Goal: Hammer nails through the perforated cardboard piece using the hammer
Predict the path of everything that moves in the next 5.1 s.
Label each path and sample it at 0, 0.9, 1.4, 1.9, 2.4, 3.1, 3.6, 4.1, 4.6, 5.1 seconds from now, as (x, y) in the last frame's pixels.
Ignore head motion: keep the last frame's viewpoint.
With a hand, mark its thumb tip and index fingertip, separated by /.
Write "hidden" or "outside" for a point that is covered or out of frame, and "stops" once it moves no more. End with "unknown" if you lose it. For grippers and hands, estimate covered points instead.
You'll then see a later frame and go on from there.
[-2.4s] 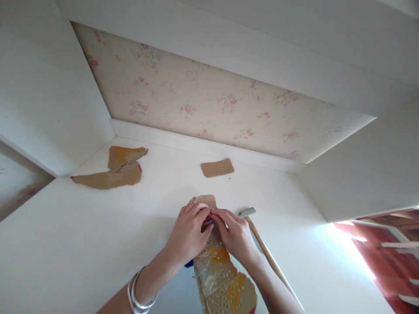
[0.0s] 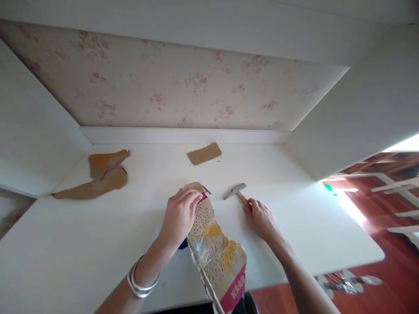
wooden-handled hammer: (254, 215) (259, 222) (259, 222) (259, 222) (259, 222) (254, 217) (234, 225) (229, 224) stops
left hand: (200, 197)/(203, 197) (195, 197)/(201, 195) (200, 200)/(202, 193) (199, 200)/(202, 195) (200, 201)/(203, 197) (202, 202)/(207, 202) stops
right hand: (246, 207)/(247, 204) (214, 224)/(213, 205) (204, 217)/(203, 200) (210, 211)/(202, 202) (209, 211)/(202, 202) (249, 214)/(247, 217) (236, 223)/(226, 232) (231, 223)/(222, 230) stops

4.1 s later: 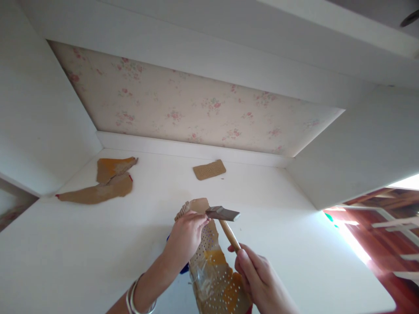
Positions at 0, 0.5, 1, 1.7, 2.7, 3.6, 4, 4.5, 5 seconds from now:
left hand: (207, 219)/(213, 223) (206, 221)/(213, 224) (206, 220)/(213, 223) (207, 220)/(212, 223) (209, 223)/(210, 224) (208, 220)/(210, 226) (209, 222)/(211, 226) (210, 224)/(210, 223) (208, 225)/(210, 205)
right hand: (239, 247)/(226, 253) (236, 247)/(224, 253) (236, 248)/(225, 252) (237, 247)/(225, 255) (237, 246)/(227, 257) (237, 248)/(229, 267) (238, 248)/(229, 262) (238, 247)/(230, 260) (240, 242)/(231, 255)

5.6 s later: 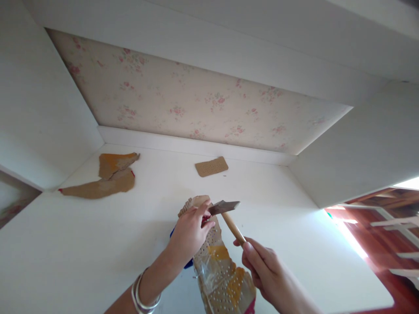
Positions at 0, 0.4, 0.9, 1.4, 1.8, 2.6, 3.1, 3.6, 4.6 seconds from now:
wooden-handled hammer: (242, 241) (241, 241) (240, 239) (239, 241) (241, 240) (238, 240) (237, 244) (261, 235) (269, 247)
perforated cardboard piece with red stripes: (217, 261) (217, 260) (216, 260) (217, 260) (217, 260) (216, 260) (215, 261) (212, 265) (196, 269)
left hand: (210, 223)/(212, 202) (211, 223)/(213, 202) (210, 222)/(212, 202) (210, 222)/(213, 203) (211, 222)/(213, 203) (211, 222)/(213, 203) (211, 224)/(213, 204) (205, 211)/(212, 206) (167, 236)/(169, 223)
right hand: (243, 239)/(232, 249) (242, 240)/(231, 248) (241, 241)/(233, 254) (240, 240)/(231, 251) (241, 240)/(232, 249) (238, 242)/(233, 258) (238, 243)/(238, 266) (258, 233)/(256, 239) (229, 215)/(227, 212)

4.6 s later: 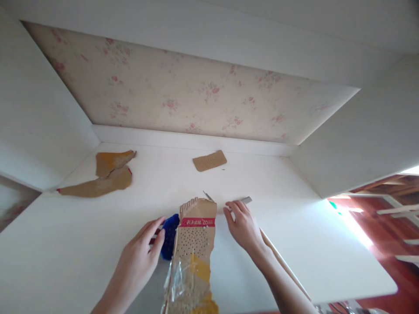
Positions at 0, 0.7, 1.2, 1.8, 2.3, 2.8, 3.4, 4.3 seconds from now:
perforated cardboard piece with red stripes: (193, 263) (169, 253) (167, 255) (164, 249) (154, 242) (163, 241) (169, 239) (175, 238)
small metal nail: hidden (214, 196) (232, 197) hidden hidden hidden hidden hidden
left hand: (164, 231)/(166, 219) (181, 202)/(186, 199) (115, 232)/(125, 229) (129, 263)/(128, 235) (120, 253)/(119, 232) (129, 250)/(130, 238) (147, 241)/(147, 227) (182, 224)/(184, 209)
right hand: (227, 209)/(225, 206) (210, 202)/(211, 199) (235, 200)/(228, 200) (229, 214)/(229, 207) (214, 201)/(214, 195) (214, 203)/(214, 197) (214, 196)/(215, 191) (213, 187)/(213, 184)

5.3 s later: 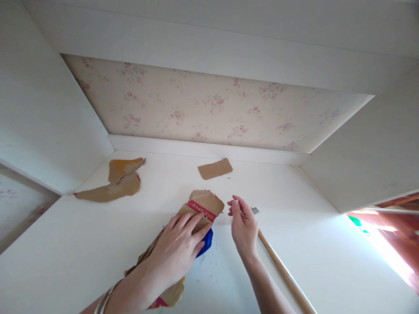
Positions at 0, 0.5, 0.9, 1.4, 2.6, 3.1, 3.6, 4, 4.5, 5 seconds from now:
wooden-handled hammer: (271, 251) (271, 251) (271, 251) (271, 251) (271, 251) (270, 252) (257, 249) (237, 244) stops
small metal nail: (231, 201) (214, 211) (212, 211) stops
left hand: (204, 241)/(213, 226) (203, 240)/(213, 224) (203, 239)/(213, 225) (206, 242)/(215, 225) (208, 208)/(211, 210) (208, 213)/(210, 214) (209, 214)/(210, 217) stops
right hand: (234, 201)/(231, 197) (216, 209)/(211, 212) (214, 210)/(208, 214) (213, 210)/(207, 214) (216, 216)/(213, 210) (257, 238)/(258, 231) (251, 234)/(241, 235) (233, 235)/(227, 244) (233, 236)/(226, 242) (232, 237)/(225, 239)

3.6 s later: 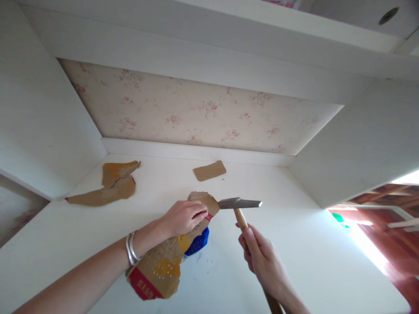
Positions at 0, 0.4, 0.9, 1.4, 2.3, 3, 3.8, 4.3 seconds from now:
wooden-handled hammer: (250, 242) (232, 238) (231, 238) (230, 237) (232, 235) (233, 224) (229, 226) (230, 222)
left hand: (206, 213)/(206, 216) (206, 213)/(206, 217) (206, 213)/(207, 217) (206, 214)/(207, 217) (207, 217)/(204, 218) (208, 223)/(202, 215) (207, 222)/(207, 208) (208, 223)/(207, 206)
right hand: (245, 229)/(235, 231) (228, 230)/(222, 240) (228, 231)/(222, 238) (227, 232)/(220, 236) (229, 231)/(224, 236) (229, 221)/(231, 236) (227, 223)/(232, 239) (227, 220)/(229, 234)

